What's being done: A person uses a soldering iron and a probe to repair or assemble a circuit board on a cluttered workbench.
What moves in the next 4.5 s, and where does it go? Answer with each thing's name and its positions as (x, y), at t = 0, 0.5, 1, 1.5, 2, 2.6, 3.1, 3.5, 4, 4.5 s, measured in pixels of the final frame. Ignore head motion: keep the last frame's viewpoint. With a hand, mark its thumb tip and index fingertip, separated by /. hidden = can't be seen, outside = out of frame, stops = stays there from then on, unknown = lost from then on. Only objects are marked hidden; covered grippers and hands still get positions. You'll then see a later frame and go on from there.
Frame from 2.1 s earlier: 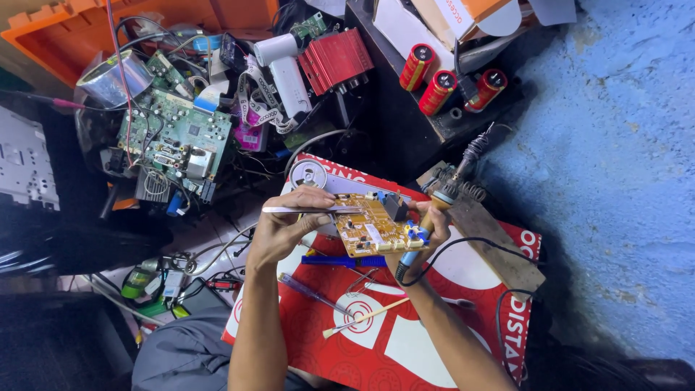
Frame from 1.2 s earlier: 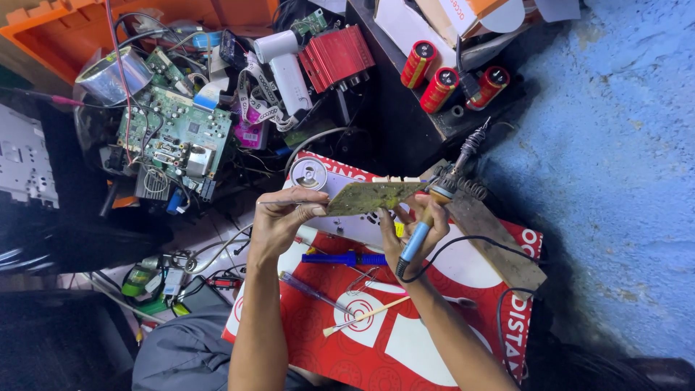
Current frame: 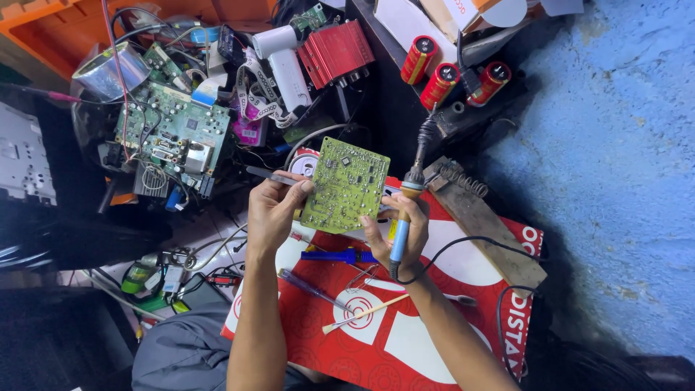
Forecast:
blue-handled soldering iron: (412, 188) (403, 187) (404, 182) (408, 180) (403, 181) (405, 192) (420, 200) (404, 249) (391, 262) (391, 261)
left hand: (309, 182)/(307, 181) (308, 180)/(307, 185) (313, 181)/(311, 186) (324, 184)/(322, 188) (321, 183)/(319, 185) (320, 184)/(318, 187) stops
right hand: (364, 217)/(400, 199) (361, 215)/(392, 197) (364, 213)/(393, 193) (375, 206)/(399, 188) (370, 206)/(392, 188) (389, 215)/(393, 206) (430, 211)/(433, 206) (411, 266)/(419, 260) (396, 281)/(402, 276) (395, 278)/(401, 276)

